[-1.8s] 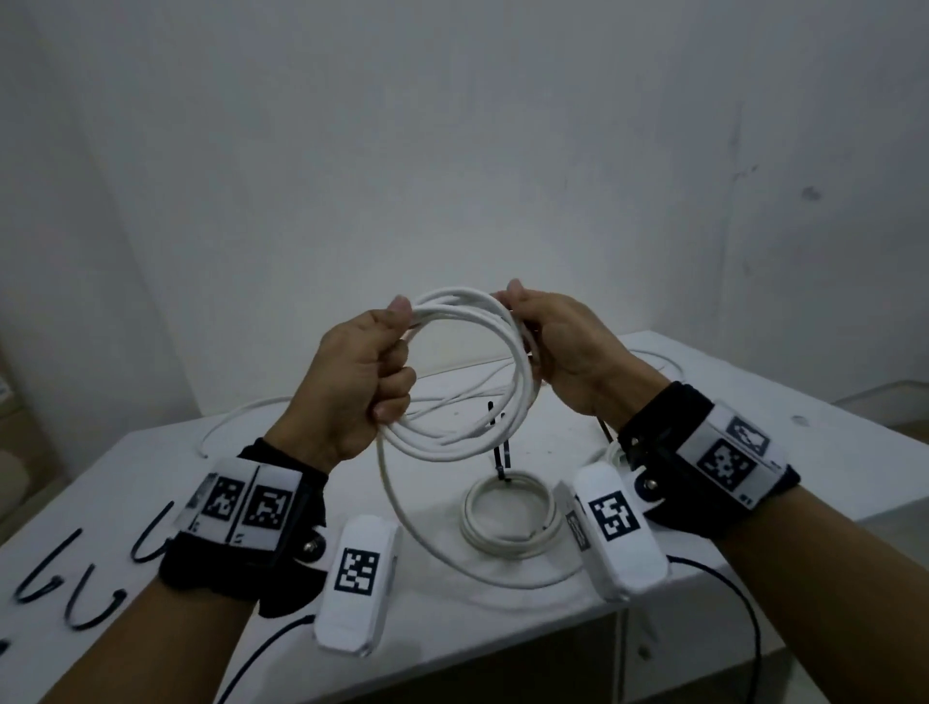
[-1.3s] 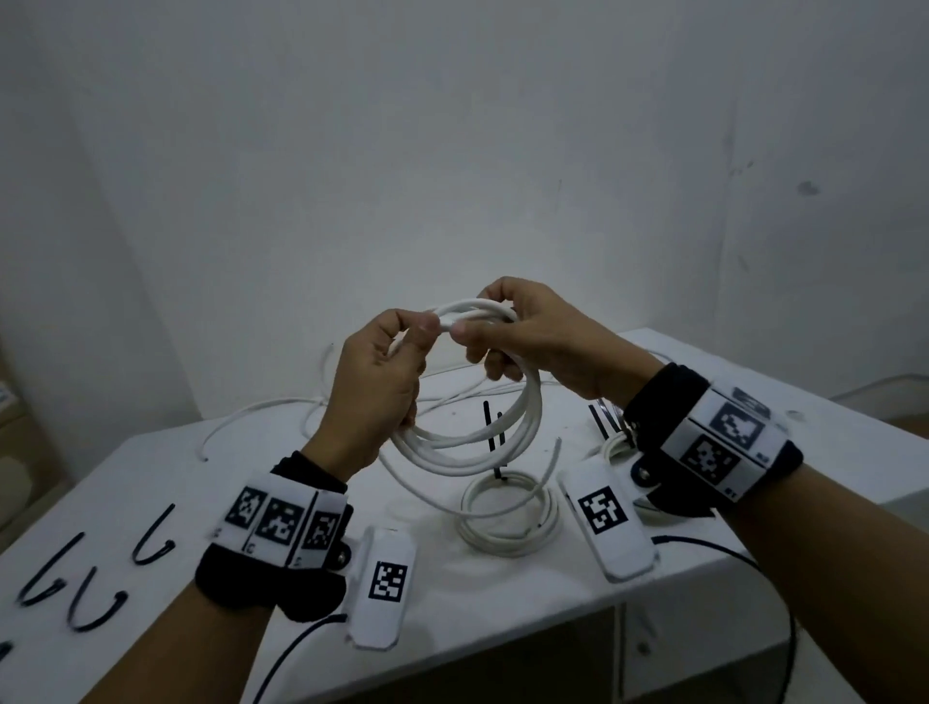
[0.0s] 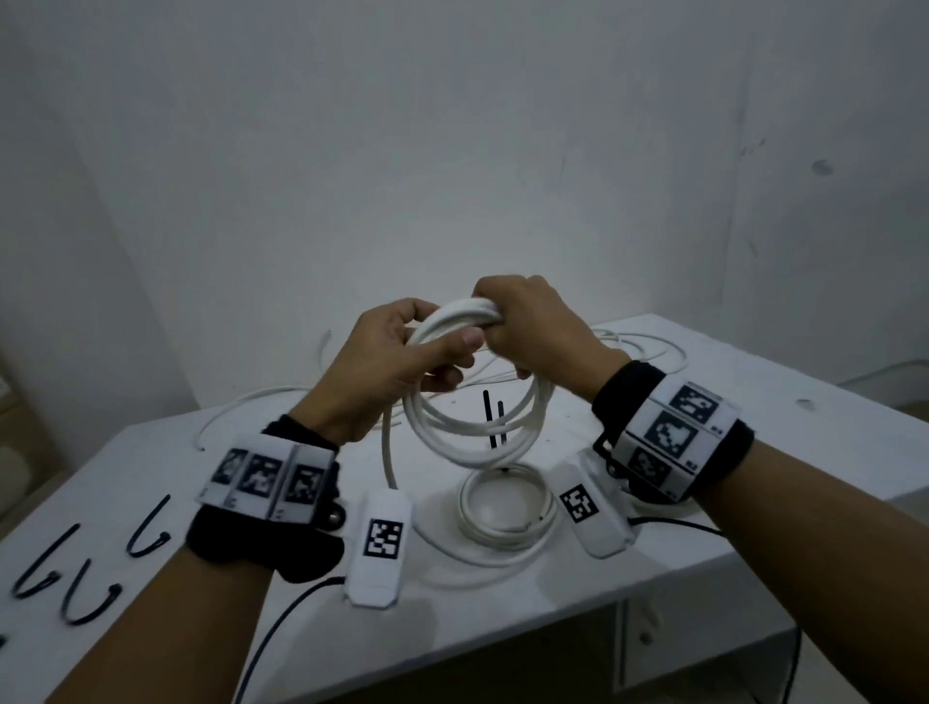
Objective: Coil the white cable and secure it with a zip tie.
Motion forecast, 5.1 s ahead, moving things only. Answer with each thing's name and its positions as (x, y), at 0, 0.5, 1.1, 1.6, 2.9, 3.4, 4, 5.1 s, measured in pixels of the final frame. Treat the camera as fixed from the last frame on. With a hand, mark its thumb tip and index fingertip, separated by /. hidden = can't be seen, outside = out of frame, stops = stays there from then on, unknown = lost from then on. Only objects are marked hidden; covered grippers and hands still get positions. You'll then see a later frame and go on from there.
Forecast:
white cable coil: (476, 385) (472, 374) (458, 376) (454, 369) (436, 365) (448, 389) (463, 405) (437, 448)
left hand: (480, 336)/(459, 331) (445, 342)/(438, 354) (431, 312)/(418, 341) (427, 338)/(420, 352) (380, 305)/(391, 338) (402, 324)/(407, 351) (415, 339)/(428, 362) (416, 381)/(382, 376)
right hand: (483, 312)/(485, 320) (471, 319)/(490, 331) (456, 326)/(472, 336) (484, 333)/(495, 316) (486, 440)/(485, 439) (527, 357)/(477, 388) (492, 366)/(499, 384) (444, 393)/(459, 391)

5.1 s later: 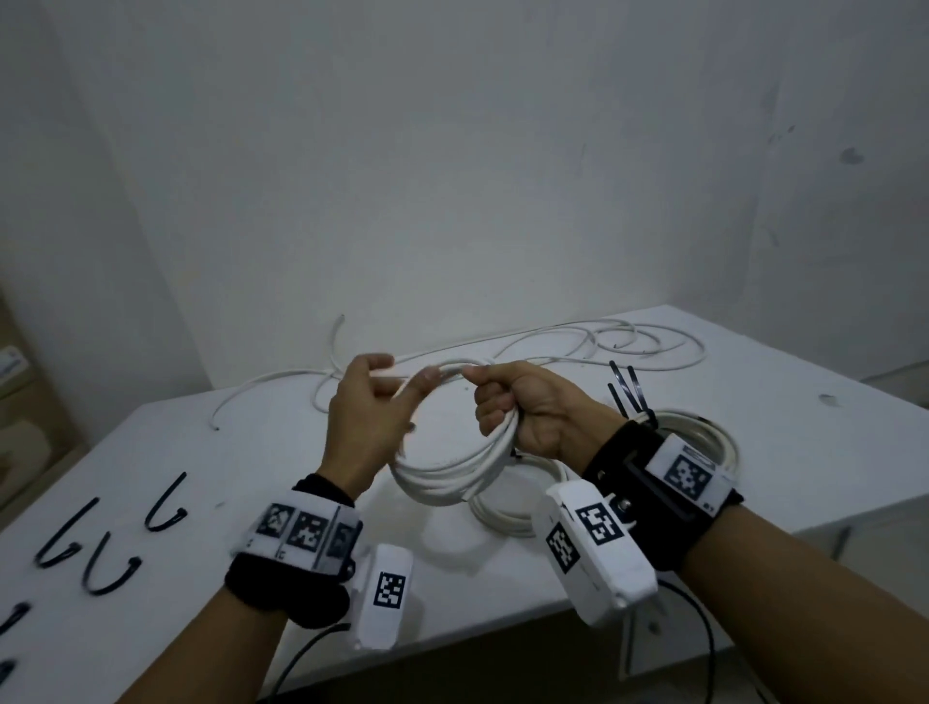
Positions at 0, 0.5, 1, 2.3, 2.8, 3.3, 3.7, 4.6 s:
white cable coil: (454, 433) (427, 431) (424, 481) (295, 507) (155, 516) (21, 538) (37, 533) (462, 437)
black zip tie: (105, 576) (105, 576) (105, 576) (105, 576) (105, 576) (105, 576) (167, 577) (467, 441)
left hand: (435, 364)/(400, 359) (445, 411)/(444, 422) (406, 425)/(421, 446) (271, 471)/(248, 480) (133, 479)/(91, 493) (3, 494)/outside (28, 484)/(8, 490) (478, 349)/(458, 385)
right hand: (463, 377)/(479, 375) (449, 359)/(445, 398) (411, 451)/(426, 432) (319, 449)/(342, 461) (252, 485)/(240, 492) (156, 561)/(130, 550) (178, 569)/(172, 573) (511, 440)/(490, 445)

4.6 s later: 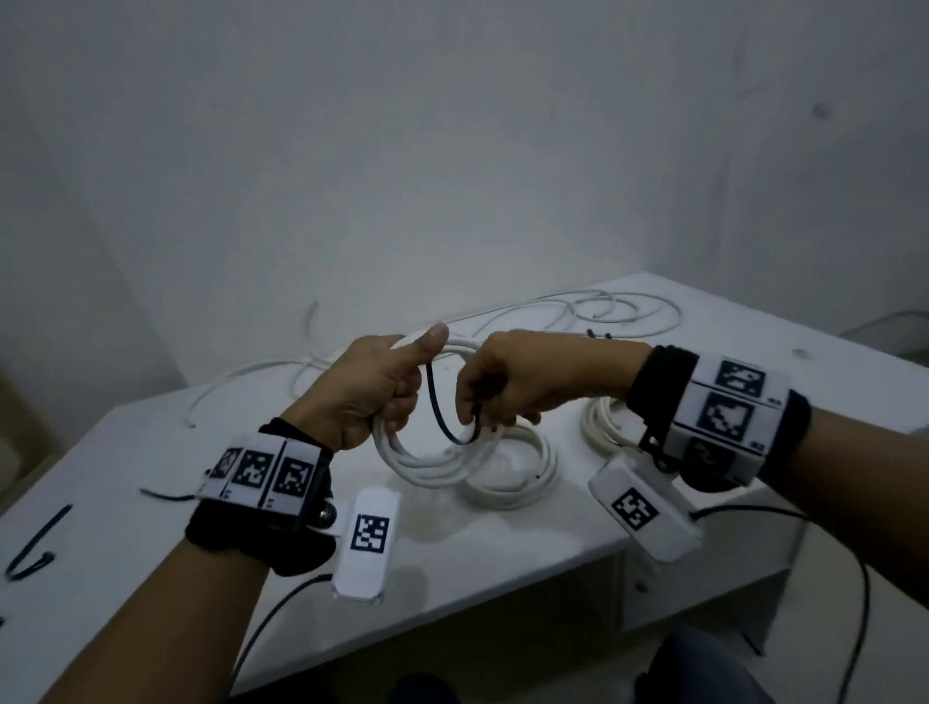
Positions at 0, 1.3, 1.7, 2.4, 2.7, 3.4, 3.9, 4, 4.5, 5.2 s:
white cable coil: (436, 414) (481, 435) (478, 437) (485, 438) (483, 438) (486, 438) (490, 444) (491, 445) (485, 452) (484, 455)
black zip tie: (443, 418) (504, 363) (504, 374) (506, 374) (510, 377) (522, 392) (529, 394) (530, 397) (512, 385) (486, 356)
left hand: (446, 323)/(428, 361) (479, 343)/(499, 334) (479, 354)/(506, 336) (468, 350)/(487, 339) (474, 354)/(495, 346) (491, 372)/(512, 363) (500, 381)/(519, 375) (503, 380)/(524, 376) (498, 359)/(512, 354) (488, 365)/(498, 373)
right hand: (486, 413)/(465, 420) (509, 337)/(501, 315) (509, 352)/(506, 335) (515, 362)/(505, 349) (508, 359)/(524, 340) (517, 370)/(520, 358) (528, 373)/(530, 365) (527, 378)/(528, 368) (510, 351)/(514, 357) (486, 298)/(495, 306)

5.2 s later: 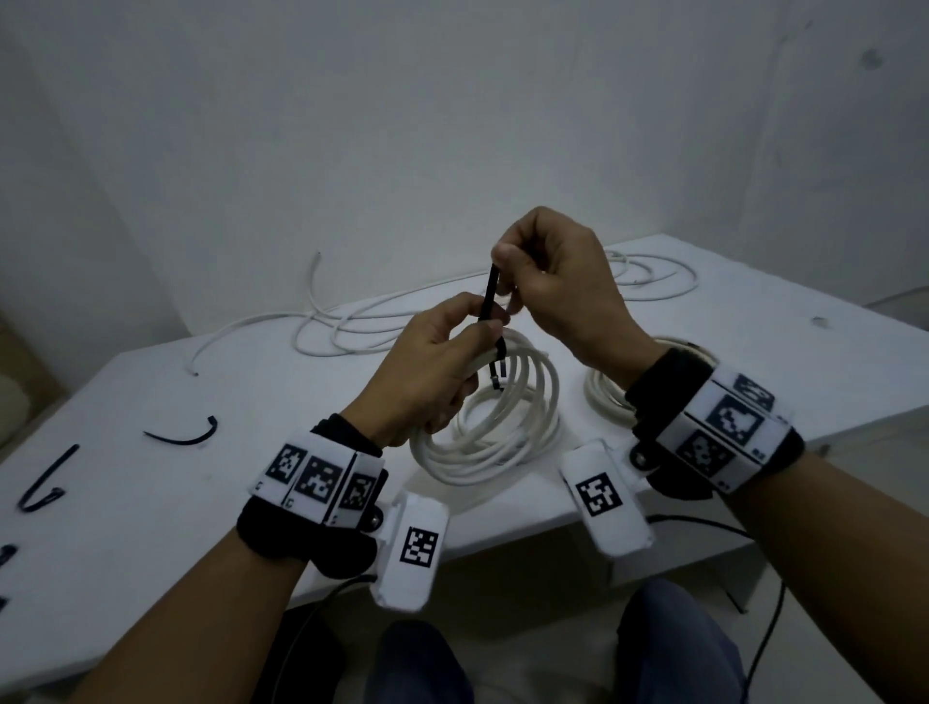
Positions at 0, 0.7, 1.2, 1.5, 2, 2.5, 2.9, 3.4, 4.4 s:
white cable coil: (485, 409) (512, 418) (525, 426) (526, 396) (533, 385) (632, 355) (671, 359) (666, 368) (657, 373)
black zip tie: (492, 308) (507, 290) (512, 291) (489, 267) (515, 274) (600, 285) (639, 299) (633, 321) (634, 329)
long white cable: (631, 273) (631, 273) (631, 273) (631, 273) (631, 273) (631, 273) (631, 273) (631, 273) (616, 217)
left hand: (493, 317)/(504, 326) (514, 313)/(529, 314) (515, 316)/(536, 328) (503, 276)/(523, 292) (499, 342)/(489, 360) (576, 334)/(562, 338) (615, 338)/(603, 353) (629, 341)/(593, 356) (562, 259)/(548, 253)
right hand: (495, 245)/(503, 253) (490, 264)/(515, 292) (494, 265)/(509, 294) (510, 282)/(511, 307) (525, 315)/(550, 347) (668, 339)/(668, 341) (693, 342)/(703, 328) (658, 331)/(687, 337) (644, 305)/(659, 301)

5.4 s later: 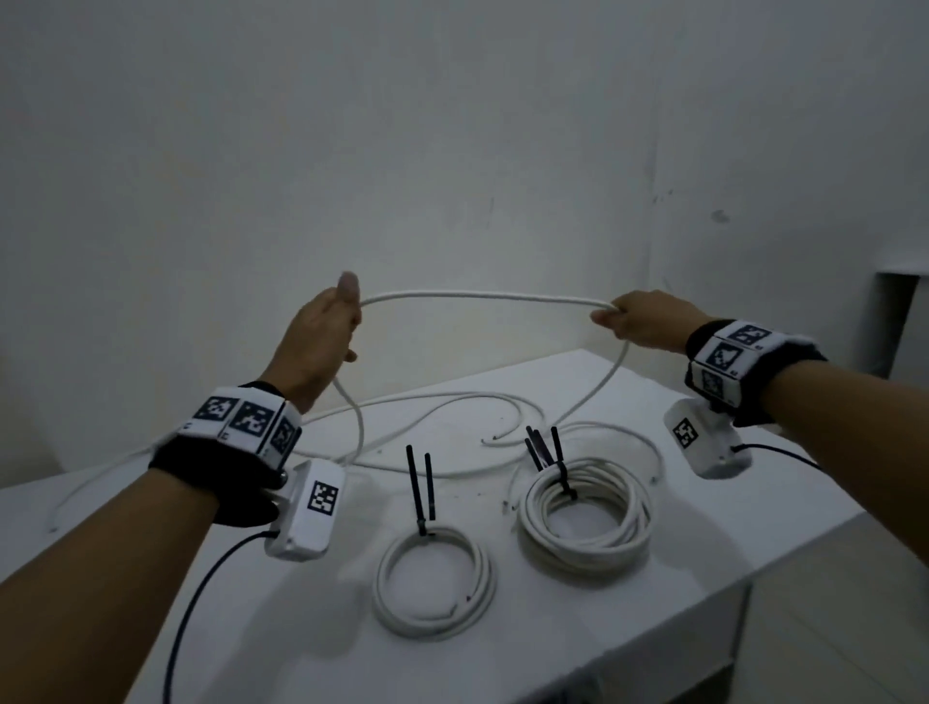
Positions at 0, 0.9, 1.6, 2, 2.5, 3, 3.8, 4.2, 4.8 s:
long white cable: (486, 296) (374, 381) (341, 420) (310, 515) (304, 520) (325, 560) (330, 546) (337, 566) (331, 577)
left hand: (353, 273)/(359, 319) (363, 291)/(381, 326) (237, 386)/(255, 416) (248, 389)/(236, 430) (224, 399)/(225, 440) (262, 448)/(285, 475) (248, 457)/(282, 467) (269, 496)/(304, 497) (285, 480)/(303, 477)
right hand: (590, 312)/(618, 337) (359, 276)/(383, 290) (412, 350)/(419, 350) (292, 407)/(338, 340) (217, 547)/(234, 561) (262, 492)/(255, 519) (350, 443)/(364, 448) (336, 456)/(335, 444) (336, 491)/(376, 486)

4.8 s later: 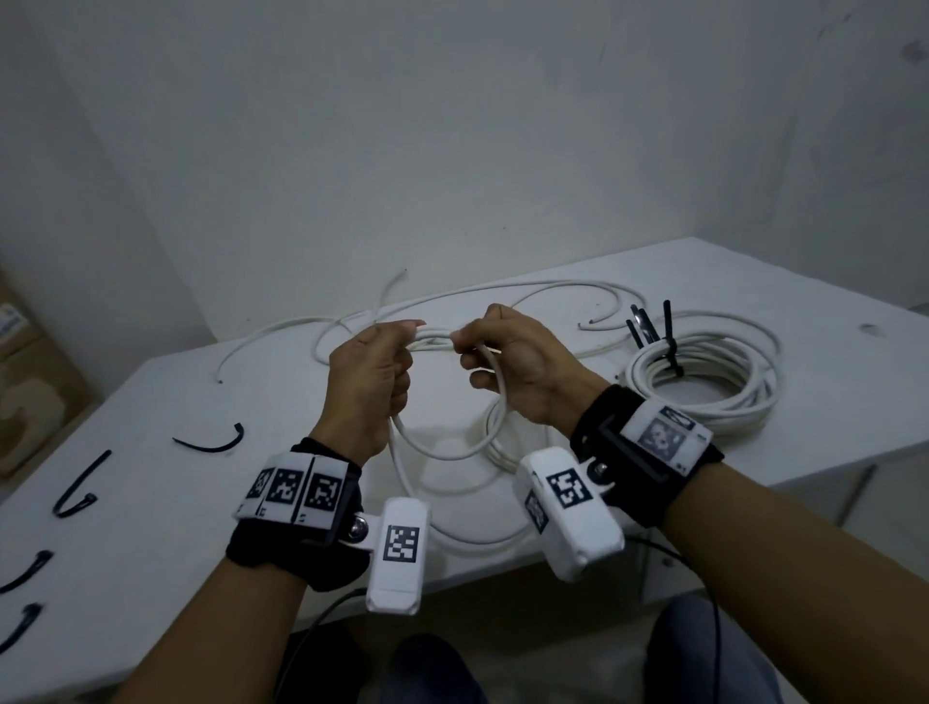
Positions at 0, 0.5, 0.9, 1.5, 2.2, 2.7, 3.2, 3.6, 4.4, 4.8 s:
long white cable: (453, 414) (448, 415) (431, 410) (432, 420) (499, 423) (519, 425) (520, 417) (506, 399) (515, 373) (471, 314)
left hand: (409, 330)/(424, 328) (411, 334)/(418, 333) (376, 327)/(375, 329) (377, 346)/(380, 354) (484, 348)/(487, 357) (503, 333)/(486, 345) (499, 329)/(501, 329) (469, 320)/(466, 328) (481, 319)/(462, 339) (420, 249)/(445, 281)
right hand: (455, 341)/(493, 336) (457, 355)/(486, 341) (466, 350)/(491, 352) (532, 395)/(527, 376) (498, 322)/(486, 315) (498, 329)/(493, 329) (502, 288)/(518, 315) (534, 312)/(518, 334) (505, 281)/(497, 296) (504, 223)/(478, 234)

